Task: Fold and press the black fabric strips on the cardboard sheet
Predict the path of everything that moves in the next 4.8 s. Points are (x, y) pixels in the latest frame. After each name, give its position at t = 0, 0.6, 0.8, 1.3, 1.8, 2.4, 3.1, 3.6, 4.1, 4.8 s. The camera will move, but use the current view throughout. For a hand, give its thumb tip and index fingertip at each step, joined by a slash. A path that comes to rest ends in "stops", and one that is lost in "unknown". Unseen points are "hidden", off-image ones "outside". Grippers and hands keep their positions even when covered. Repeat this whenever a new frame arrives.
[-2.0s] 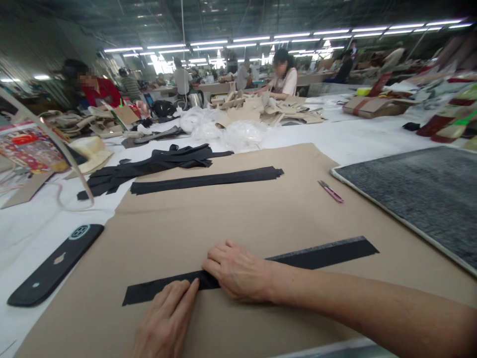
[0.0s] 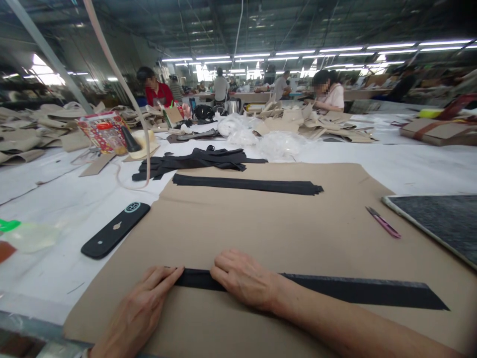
black fabric strip: (282, 284) (282, 286) (283, 287) (292, 288) (299, 287) (299, 291) (306, 293) (309, 294) (322, 301) (333, 304)
left hand: (163, 287)/(185, 268) (167, 288)/(205, 271) (162, 291)/(199, 272) (209, 289)/(224, 268) (209, 296)/(230, 274) (201, 298)/(241, 279) (270, 300)/(287, 280) (263, 295)/(305, 287) (279, 295)/(321, 286) (317, 306)/(367, 299)
right hand: (218, 279)/(220, 281) (223, 285)/(221, 281) (225, 287)/(224, 286) (229, 288)/(226, 284) (254, 288)/(257, 291) (280, 293)/(279, 294) (300, 295)/(301, 295) (335, 301)/(334, 303) (367, 304)/(365, 309) (393, 312)/(382, 309)

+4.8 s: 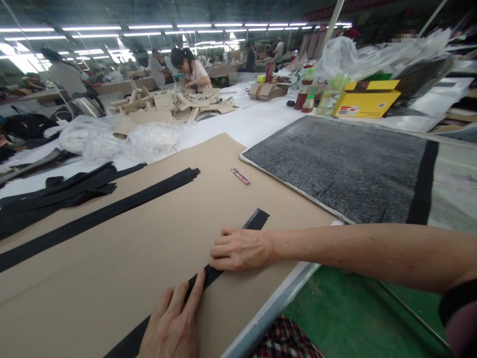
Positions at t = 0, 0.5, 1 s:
black fabric strip: (173, 306) (184, 296) (195, 293)
left hand: (177, 308)/(202, 271) (182, 297)/(205, 269) (221, 271)/(236, 248)
right hand: (219, 266)/(221, 264) (242, 249)/(240, 248) (254, 239)/(251, 238)

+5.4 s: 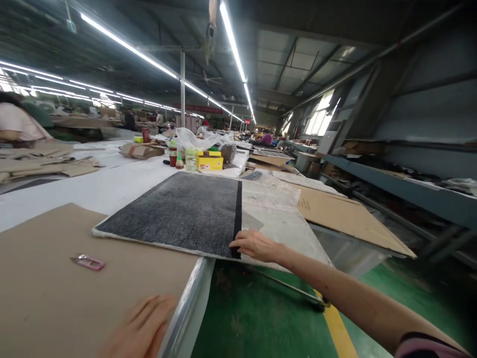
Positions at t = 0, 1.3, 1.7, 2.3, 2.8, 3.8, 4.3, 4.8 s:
black fabric strip: (239, 209) (261, 184) (270, 165) (262, 142) hidden hidden hidden hidden
right hand: (240, 250)/(232, 248) (302, 175)/(303, 175) (306, 145)/(309, 143) (267, 101)/(269, 98) outside unknown

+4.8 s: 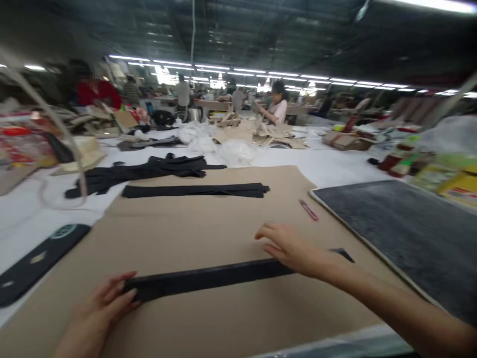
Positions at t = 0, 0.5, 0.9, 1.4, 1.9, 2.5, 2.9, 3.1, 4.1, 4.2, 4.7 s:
black fabric strip: (241, 274) (237, 271) (234, 268) (231, 269) (226, 269) (219, 272) (218, 272) (226, 270) (233, 271) stops
right hand: (266, 244)/(258, 241) (143, 286)/(140, 282) (142, 283)/(136, 282) (146, 283)/(133, 289) (139, 291)/(129, 289) (140, 289)/(122, 290) (139, 290)/(113, 285) (148, 284)/(131, 278) (173, 285)/(172, 285) (179, 284)/(179, 284) (209, 276)/(207, 278)

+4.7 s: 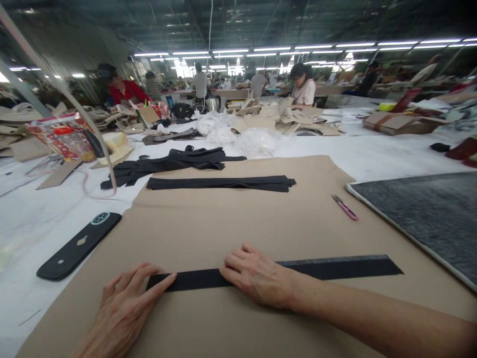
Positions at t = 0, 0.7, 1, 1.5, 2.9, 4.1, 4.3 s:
black fabric strip: (261, 273) (277, 275) (280, 274) (287, 275) (320, 278) (339, 281) (324, 279)
left hand: (147, 291)/(173, 276) (212, 290)/(231, 271) (210, 287)/(239, 268) (239, 280)/(264, 265) (323, 280)/(341, 267) (356, 280)/(374, 269) (358, 285)/(375, 272)
right hand: (231, 277)/(229, 278) (254, 278)/(256, 280) (276, 276)/(276, 278) (300, 274)/(298, 276) (385, 278)/(373, 275) (467, 273)/(442, 266) (428, 278)/(402, 260)

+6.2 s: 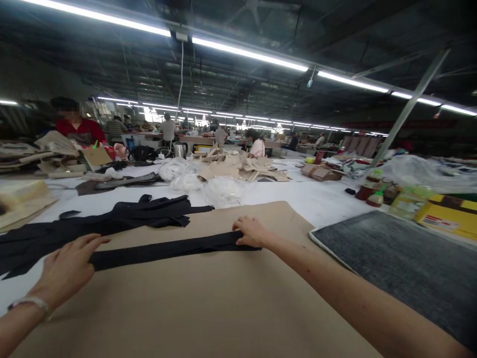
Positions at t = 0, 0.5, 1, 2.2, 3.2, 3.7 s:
right hand: (238, 243)/(235, 231) (311, 316)/(303, 312) unknown

